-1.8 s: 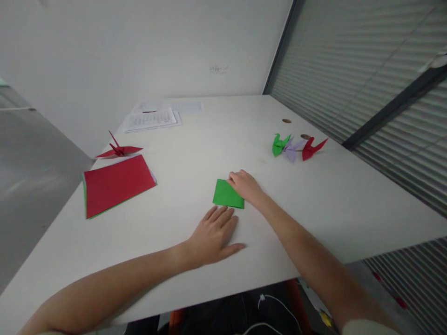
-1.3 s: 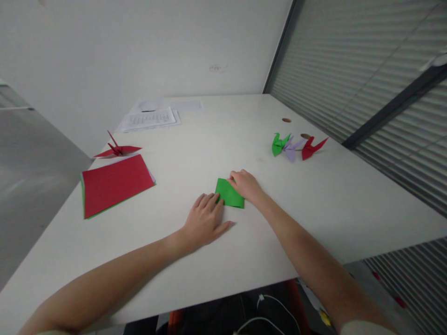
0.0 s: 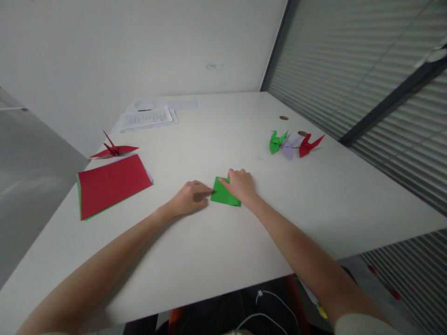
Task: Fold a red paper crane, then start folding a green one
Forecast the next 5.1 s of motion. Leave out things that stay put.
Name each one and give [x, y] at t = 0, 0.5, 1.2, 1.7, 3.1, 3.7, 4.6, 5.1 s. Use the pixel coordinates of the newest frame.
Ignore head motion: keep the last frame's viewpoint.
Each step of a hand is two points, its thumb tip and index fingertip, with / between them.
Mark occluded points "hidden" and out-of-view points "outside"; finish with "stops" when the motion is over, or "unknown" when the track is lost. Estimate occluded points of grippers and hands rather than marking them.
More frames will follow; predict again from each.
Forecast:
left hand: [205, 199]/[216, 193] [206, 199]/[214, 195] [208, 199]/[215, 199] [214, 200]/[215, 199] [221, 196]/[218, 192] stops

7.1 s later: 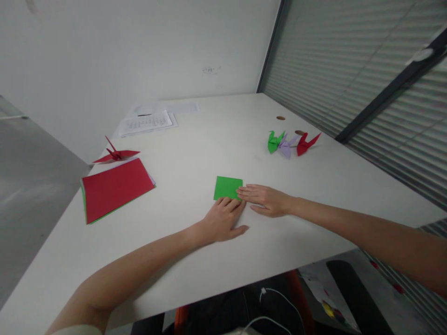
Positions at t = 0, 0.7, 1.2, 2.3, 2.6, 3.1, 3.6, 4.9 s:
green origami paper sheet: [228, 189] [228, 189] [228, 188] [224, 186] [224, 186] [224, 186] [226, 187] [232, 165]
left hand: [248, 229]/[246, 203] [247, 232]/[246, 205] [247, 231]/[246, 204] [246, 226]/[241, 199] [245, 225]/[242, 198] [246, 226]/[241, 198] [245, 226]/[244, 199] [221, 186]/[226, 167]
right hand: [250, 208]/[235, 197] [251, 198]/[236, 184] [253, 195]/[239, 184] [245, 197]/[232, 184] [241, 194]/[229, 181] [223, 182]/[220, 175] [210, 170]/[208, 156] [224, 180]/[221, 178]

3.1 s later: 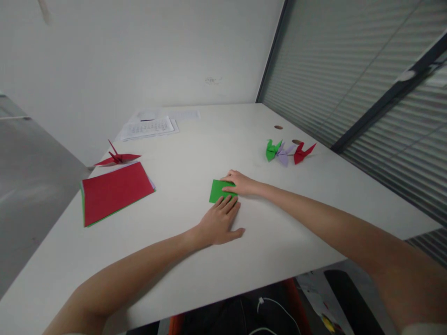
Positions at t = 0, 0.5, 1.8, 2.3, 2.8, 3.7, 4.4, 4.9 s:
green origami paper sheet: [223, 192] [226, 193] [231, 172] [220, 187] [217, 185] [215, 186] [215, 185] [221, 184]
left hand: [244, 232]/[240, 204] [244, 232]/[243, 205] [221, 192]/[226, 173] [222, 202]/[220, 189] [221, 202]/[220, 191] [219, 205]/[217, 194] [219, 208]/[216, 195] [225, 207]/[221, 200]
right hand: [223, 187]/[219, 181] [210, 175]/[208, 161] [224, 185]/[221, 184] [234, 206]/[228, 192] [232, 212]/[224, 196] [227, 205]/[223, 203] [226, 204]/[225, 205] [232, 181]/[231, 185]

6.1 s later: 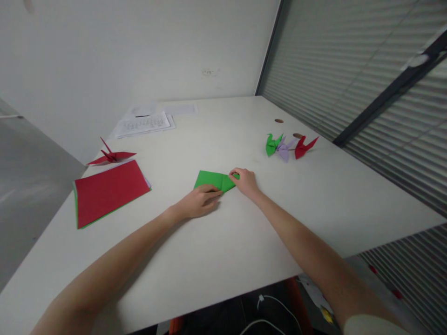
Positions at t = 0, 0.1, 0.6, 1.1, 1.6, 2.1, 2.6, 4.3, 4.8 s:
left hand: [217, 201]/[224, 195] [219, 205]/[224, 198] [219, 207]/[224, 198] [212, 198]/[221, 196] [213, 200]/[225, 197] [214, 200]/[225, 197] [215, 200]/[225, 197] [228, 201]/[228, 196] [227, 200]/[227, 199]
right hand: [230, 175]/[229, 176] [229, 175]/[229, 176] [229, 175]/[229, 176] [229, 175]/[229, 176] [229, 175]/[229, 176] [229, 174]/[229, 175] [229, 174]/[229, 175] [224, 174]/[233, 171] [223, 177]/[229, 158]

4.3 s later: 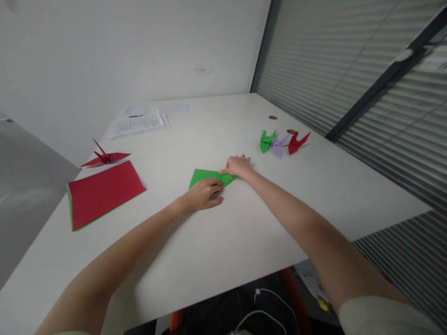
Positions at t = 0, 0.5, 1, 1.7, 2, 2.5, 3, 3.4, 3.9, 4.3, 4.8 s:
left hand: [222, 198]/[223, 193] [222, 197]/[222, 196] [226, 199]/[228, 187] [225, 199]/[225, 191] [225, 199]/[227, 189] [225, 199]/[225, 192] [225, 199]/[225, 193] [219, 209]/[222, 194] stops
right hand: [219, 172]/[228, 169] [218, 174]/[224, 156] [221, 166]/[218, 168] [226, 197]/[228, 181] [239, 185]/[241, 175] [230, 193]/[230, 181] [225, 197]/[224, 184] [225, 196]/[226, 184] [220, 201]/[218, 184] [239, 184]/[235, 176] [234, 191]/[229, 181]

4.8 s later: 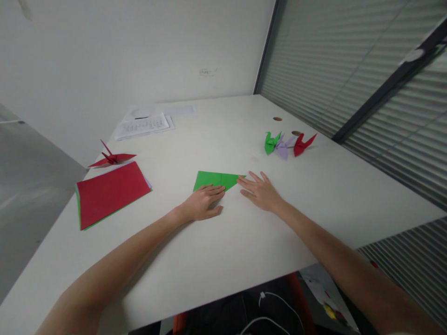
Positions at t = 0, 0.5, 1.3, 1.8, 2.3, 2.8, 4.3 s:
green origami paper sheet: [217, 181] [215, 182] [228, 178] stops
left hand: [221, 209]/[228, 195] [221, 199]/[222, 189] [218, 175]/[206, 156] [228, 199]/[227, 191] [220, 189]/[218, 192] [224, 202]/[227, 196] [219, 196]/[232, 191]
right hand: [239, 193]/[234, 182] [232, 186]/[230, 184] [235, 178]/[237, 161] [236, 180]/[236, 168] [237, 199]/[232, 189] [240, 175]/[240, 178] [232, 173]/[236, 174]

